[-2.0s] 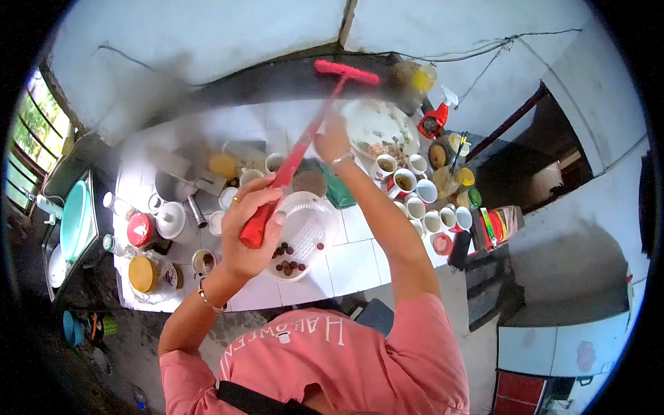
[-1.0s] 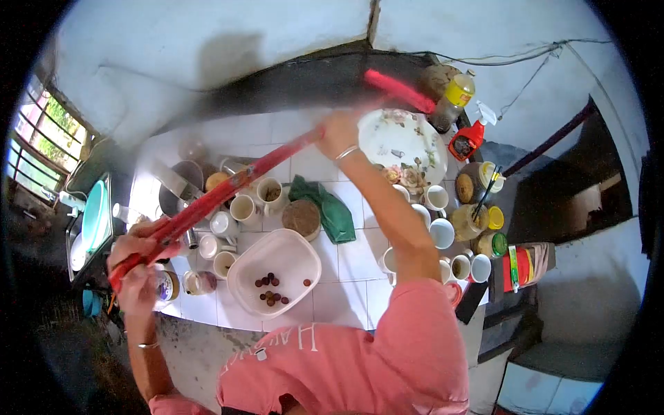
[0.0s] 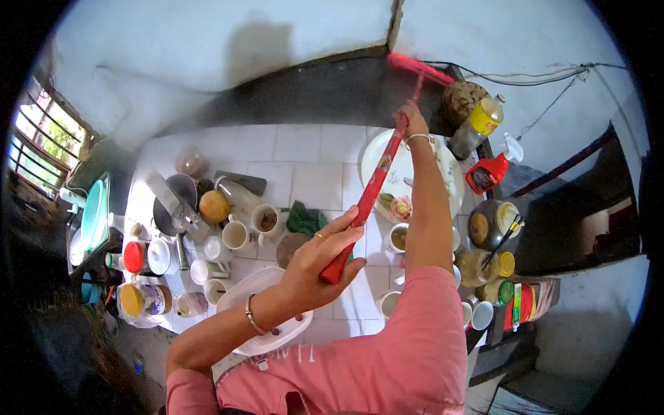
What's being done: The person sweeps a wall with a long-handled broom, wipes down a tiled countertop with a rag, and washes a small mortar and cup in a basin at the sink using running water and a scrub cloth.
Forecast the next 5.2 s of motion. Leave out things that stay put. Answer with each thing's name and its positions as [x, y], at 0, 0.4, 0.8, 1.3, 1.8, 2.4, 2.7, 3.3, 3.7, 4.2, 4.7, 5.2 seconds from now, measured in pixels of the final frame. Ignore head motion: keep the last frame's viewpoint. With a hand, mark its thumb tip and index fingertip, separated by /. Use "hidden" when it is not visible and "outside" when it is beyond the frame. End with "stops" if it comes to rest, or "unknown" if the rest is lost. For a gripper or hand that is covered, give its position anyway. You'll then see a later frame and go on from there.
red long-handled broom with pink bristles: [391, 150] [277, 161] [363, 131] [304, 164] [197, 205] [202, 202] [176, 199] [285, 118] [211, 189] [235, 188] [168, 271] [155, 255]
left hand: [353, 264]/[362, 234] [122, 376]/[117, 352] [312, 255]/[319, 234] [194, 301]/[198, 288] [124, 386]/[118, 371] [139, 334]/[140, 324] [122, 379]/[122, 365] [214, 165]/[219, 160] [155, 320]/[158, 313] [181, 292]/[186, 288] [149, 394]/[155, 389] [132, 345]/[133, 342]
right hand: [392, 113]/[396, 111] [295, 133]/[305, 130] [375, 99]/[380, 94] [331, 130]/[335, 131] [235, 152]/[248, 148] [238, 159]/[248, 157] [211, 157]/[221, 153] [318, 95]/[325, 90] [245, 152]/[251, 148] [267, 145]/[276, 142] [200, 212]/[207, 203] [188, 205]/[192, 200]

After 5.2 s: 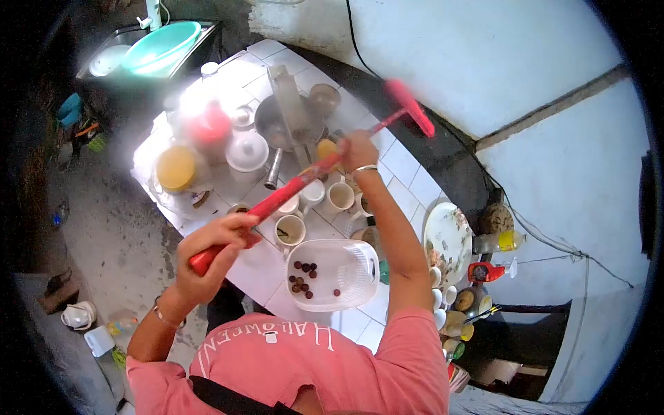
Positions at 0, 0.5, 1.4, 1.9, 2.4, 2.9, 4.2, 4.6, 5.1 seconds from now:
red long-handled broom with pink bristles: [322, 166] [343, 203] [277, 131] [150, 80] [163, 70] [101, 69] [89, 69] [60, 73] [62, 75]
left hand: [239, 248]/[246, 246] [231, 265]/[235, 260] [142, 171]/[147, 170] [39, 139]/[46, 139] [66, 98]/[69, 96] unknown
right hand: [342, 145]/[348, 145] [371, 179]/[384, 180] [324, 131]/[331, 129] [216, 85]/[224, 82] [225, 82]/[234, 79] [152, 70]/[160, 69] [128, 66]/[138, 65] [81, 69]/[89, 64] [88, 74]/[96, 69]

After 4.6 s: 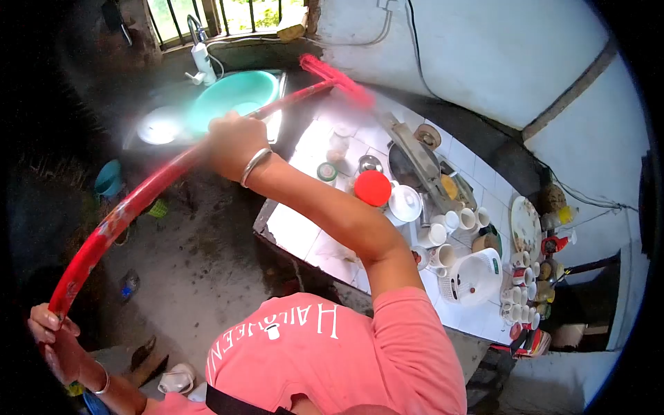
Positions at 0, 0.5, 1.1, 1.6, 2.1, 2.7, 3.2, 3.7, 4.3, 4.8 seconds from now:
red long-handled broom with pink bristles: [187, 161] [205, 165] [270, 130] [488, 172] [489, 176] [366, 167] [320, 162] [305, 166] [223, 171] [178, 179]
right hand: [211, 150]/[220, 142] [223, 155]/[230, 147] [278, 130]/[286, 123] [491, 161]/[496, 159] [486, 168]/[495, 164] [380, 158]/[388, 152] [345, 152]/[351, 149] [334, 152]/[344, 147] [261, 160]/[270, 146] [208, 155]/[221, 150]

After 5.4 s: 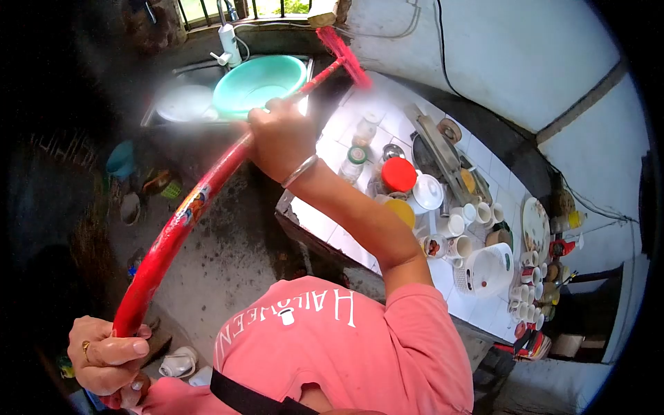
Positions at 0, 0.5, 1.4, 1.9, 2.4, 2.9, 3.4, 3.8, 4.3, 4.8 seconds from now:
red long-handled broom with pink bristles: [232, 158] [209, 185] [172, 198] [168, 173] [168, 198] [151, 159] [181, 155] [202, 156] [196, 166] [182, 152]
left hand: [146, 373]/[128, 372] [106, 402]/[104, 402] [91, 403]/[86, 389] [82, 384]/[78, 364] [139, 320]/[121, 313] [119, 278]/[117, 283] [114, 270]/[107, 269] [110, 271]/[106, 269] [116, 286]/[112, 282] [125, 296]/[119, 294]
right hand: [237, 129]/[259, 123] [213, 149]/[238, 146] [162, 173]/[193, 171] [128, 223]/[140, 216] [154, 264]/[152, 256] [130, 196]/[127, 186] [192, 69]/[199, 53] [203, 73]/[208, 62] [192, 77]/[197, 72] [200, 120]/[213, 116]

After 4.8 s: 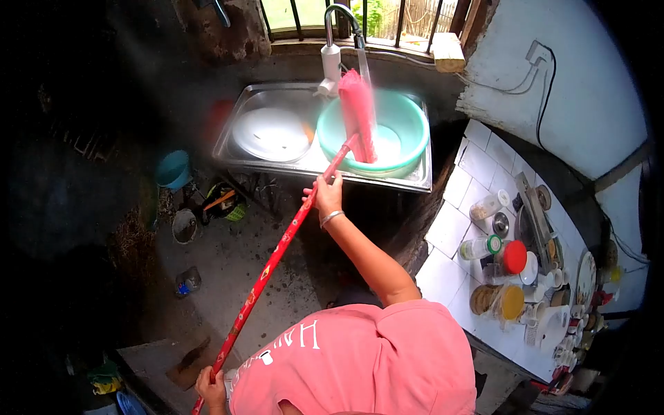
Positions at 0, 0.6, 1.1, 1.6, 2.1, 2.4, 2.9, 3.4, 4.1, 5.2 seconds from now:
red long-handled broom with pink bristles: [299, 219] [296, 216] [315, 218] [314, 215] [301, 220] [300, 218] [318, 206] [317, 212] [302, 206] [255, 199]
left hand: [221, 373]/[213, 371] [225, 364]/[216, 362] [232, 367]/[225, 364] [231, 368]/[222, 365] [240, 371]/[231, 372] [253, 344]/[244, 348] [242, 346]/[236, 349] [243, 348]/[238, 351] [246, 358]/[240, 361] [212, 348]/[207, 353]
right hand: [318, 177]/[332, 171] [321, 170]/[335, 156] [345, 160]/[345, 163] [343, 156]/[332, 160] [325, 159]/[319, 175] [324, 155]/[315, 173] [368, 76]/[369, 71] [367, 92]/[365, 93] [365, 104]/[358, 110] [314, 99]/[315, 93]

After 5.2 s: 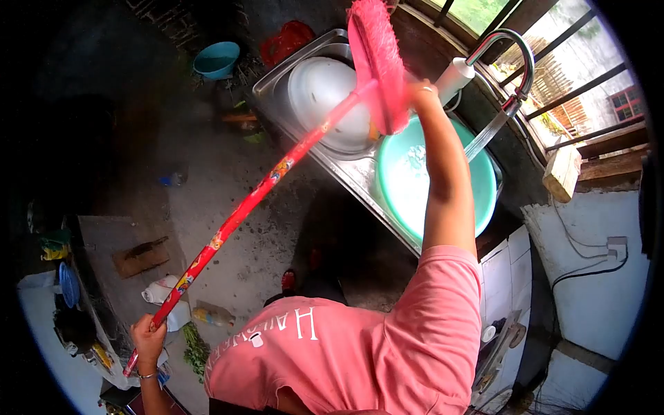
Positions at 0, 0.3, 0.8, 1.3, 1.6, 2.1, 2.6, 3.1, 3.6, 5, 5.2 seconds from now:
red long-handled broom with pink bristles: [272, 178] [275, 168] [260, 150] [231, 224] [188, 242] [153, 272] [133, 213] [148, 217] [225, 144] [294, 327] [294, 327]
left hand: [160, 323]/[154, 328] [156, 317]/[151, 321] [151, 309]/[147, 315] [181, 307]/[175, 308] [183, 302]/[176, 302] [173, 311]/[166, 310] [101, 326]/[99, 328] [129, 212]/[129, 212] [229, 143]/[231, 137] [365, 337]/[372, 336] [381, 349]/[385, 349]
right hand: [407, 102]/[411, 94] [411, 94]/[413, 94] [410, 90]/[417, 89] [255, 160]/[259, 164] [218, 167]/[224, 171] [224, 178]/[228, 188] [152, 256]/[155, 256] [306, 244]/[302, 245] [360, 259]/[355, 256] [347, 412]/[347, 409] outside

